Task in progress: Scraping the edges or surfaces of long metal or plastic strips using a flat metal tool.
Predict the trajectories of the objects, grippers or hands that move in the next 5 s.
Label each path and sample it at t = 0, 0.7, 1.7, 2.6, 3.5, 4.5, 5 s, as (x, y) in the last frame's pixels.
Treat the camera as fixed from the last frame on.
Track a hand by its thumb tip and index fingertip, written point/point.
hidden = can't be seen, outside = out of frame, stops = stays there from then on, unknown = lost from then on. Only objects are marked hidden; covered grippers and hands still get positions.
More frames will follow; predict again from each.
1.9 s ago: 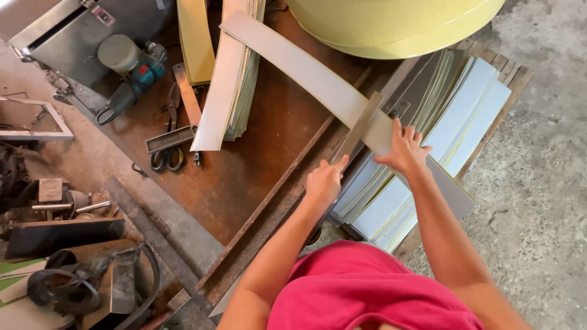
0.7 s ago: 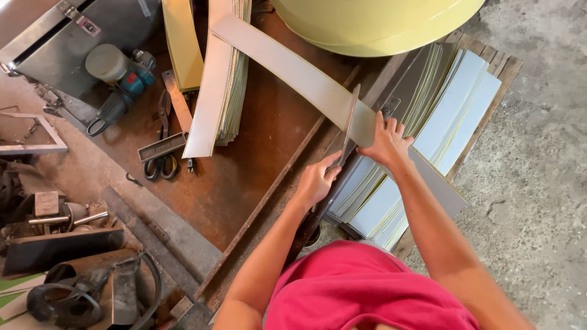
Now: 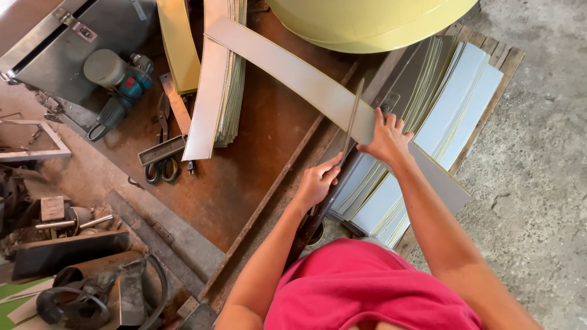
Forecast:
flat metal tool with bent handle: (350, 128) (351, 128) (332, 135) (337, 147) (342, 134) stops
curved grey strip with yellow edges: (341, 105) (342, 109) (350, 120) (363, 143) (369, 160) (385, 167) (418, 191)
left hand: (338, 169)/(340, 154) (341, 162)/(344, 149) (326, 175)/(330, 157) (320, 187)/(332, 169) (328, 181)/(332, 159) (327, 183)/(330, 162) (324, 187)/(327, 165)
right hand: (357, 151)/(381, 108) (358, 155)/(379, 111) (358, 159)/(377, 115) (367, 179)/(385, 134) (362, 184)/(379, 135) (385, 197)/(401, 147) (422, 226)/(439, 174)

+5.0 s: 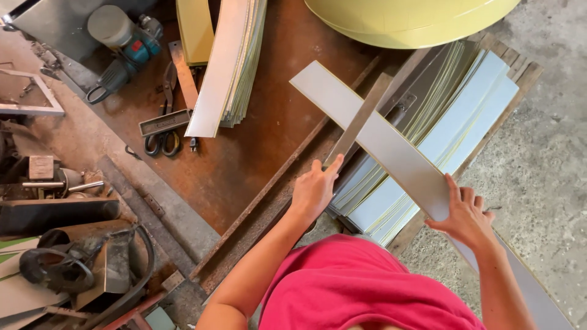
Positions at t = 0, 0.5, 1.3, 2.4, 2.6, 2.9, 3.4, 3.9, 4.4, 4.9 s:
flat metal tool with bent handle: (354, 128) (341, 134) (277, 128) stops
curved grey strip with yellow edges: (429, 191) (460, 203) (284, 41) (213, 24) (210, 25) (214, 18) outside stops
left hand: (334, 177)/(340, 155) (328, 172)/(333, 154) (357, 173)/(345, 151) (170, 148)/(166, 149) (168, 137)/(170, 142) (175, 119)/(173, 131) (294, 95)/(273, 75) (356, 127)/(351, 98) stops
right hand: (426, 226)/(450, 176) (461, 242)/(486, 187) (283, 80)/(313, 27) (318, 119)/(312, 116) (313, 123)/(308, 120) (312, 123)/(307, 120) (316, 112)/(310, 105) (385, 169)/(388, 168) (365, 154)/(380, 153) (364, 153)/(367, 155)

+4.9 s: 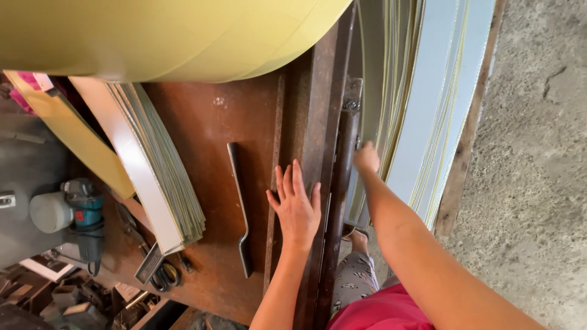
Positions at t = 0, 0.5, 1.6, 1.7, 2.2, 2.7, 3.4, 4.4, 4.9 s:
flat metal tool with bent handle: (244, 211) (244, 211) (244, 211) (244, 211) (244, 211) (244, 211) (241, 203) (259, 255) (259, 262)
curved grey strip with yellow edges: (371, 92) (372, 104) (507, 122) (349, 131) (60, 268) (181, 217) (183, 198) (168, 208) (168, 212)
left hand: (319, 184)/(294, 161) (312, 184)/(291, 160) (318, 190)/(297, 167) (317, 192)/(296, 167) (309, 199)/(300, 179) (251, 264)/(238, 252) (249, 237)/(231, 227) (278, 306)/(274, 297) (280, 315)/(274, 305)
right hand: (360, 150)/(364, 147) (368, 150)/(380, 146) (429, 209)/(425, 196) (405, 214)/(400, 202) (275, 218)/(281, 202) (268, 170)/(269, 165) (361, 168)/(360, 155) (347, 185)/(339, 182) (358, 179)/(350, 178)

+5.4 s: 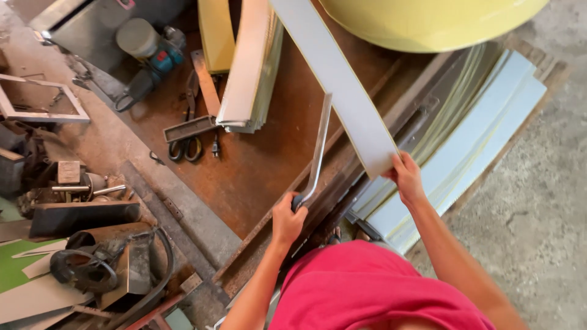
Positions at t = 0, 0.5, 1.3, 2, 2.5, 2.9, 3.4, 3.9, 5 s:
flat metal tool with bent handle: (317, 158) (340, 156) (357, 138) (347, 161) (351, 164) (358, 146) (354, 140) (364, 136) (359, 131)
curved grey strip with yellow edges: (321, 55) (322, 57) (322, 52) (321, 52) (329, 57) (326, 59) (334, 70) (338, 74) (342, 80)
left hand: (302, 208)/(299, 200) (323, 195)/(326, 178) (334, 197)/(340, 177) (331, 206)/(338, 189) (337, 203)/(344, 188) (343, 194)/(347, 175) (341, 192)/(344, 173) (346, 191)/(348, 172) (348, 180)/(348, 160)
right hand: (395, 155)/(388, 154) (381, 144)/(370, 146) (380, 146)/(372, 145) (378, 142)/(370, 145) (393, 155)/(385, 160) (383, 143)/(377, 146) (396, 157)/(389, 159) (404, 164)/(397, 166) (375, 185)/(400, 140)

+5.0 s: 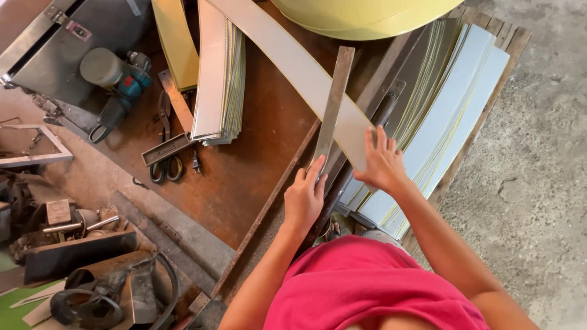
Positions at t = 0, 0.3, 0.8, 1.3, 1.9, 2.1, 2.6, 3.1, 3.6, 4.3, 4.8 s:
flat metal tool with bent handle: (327, 126) (333, 139) (332, 142) (333, 150) (337, 148) (335, 143) (341, 123) (336, 136) (332, 148) (334, 142) (337, 110)
curved grey strip with yellow edges: (307, 78) (309, 82) (308, 82) (317, 92) (328, 103) (323, 101) (352, 123) (350, 123) (353, 125) (350, 121) (347, 98)
left hand: (324, 176)/(321, 156) (323, 186)/(323, 167) (324, 187)/(325, 168) (326, 191)/(328, 174) (332, 196)/(331, 176) (330, 185)/(327, 166) (334, 180)/(331, 157) (327, 186)/(326, 165) (320, 194)/(321, 178) (323, 188)/(323, 170) (335, 150)/(334, 135)
right hand: (356, 176)/(373, 128) (366, 183)/(381, 137) (346, 169)/(365, 119) (360, 179)/(379, 134) (376, 192)/(393, 142) (363, 185)/(386, 131) (374, 186)/(391, 140) (371, 184)/(387, 136) (371, 182)/(387, 135) (367, 177)/(386, 129) (351, 130)/(367, 81)

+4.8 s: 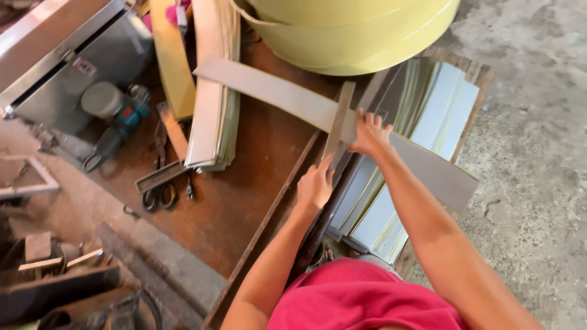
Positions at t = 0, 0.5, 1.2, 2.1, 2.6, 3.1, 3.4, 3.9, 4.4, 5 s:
flat metal tool with bent handle: (335, 133) (324, 145) (322, 152) (337, 153) (332, 152) (340, 149) (337, 154) (335, 146) (335, 150) (340, 142)
curved grey strip with yellow edges: (343, 123) (335, 127) (352, 139) (356, 144) (354, 146) (345, 132) (330, 129) (341, 132) (344, 133) (357, 136)
left hand: (333, 171)/(332, 156) (318, 178)/(318, 161) (312, 188)/(315, 172) (329, 192)/(329, 177) (329, 190)/(329, 174) (336, 186)/(337, 174) (331, 189)/(333, 180) (333, 187)/(334, 177) (329, 188)/(334, 174) (333, 184)/(333, 167)
right hand: (348, 152)/(362, 108) (346, 160)/(362, 120) (345, 173)/(374, 131) (351, 175)/(373, 131) unknown

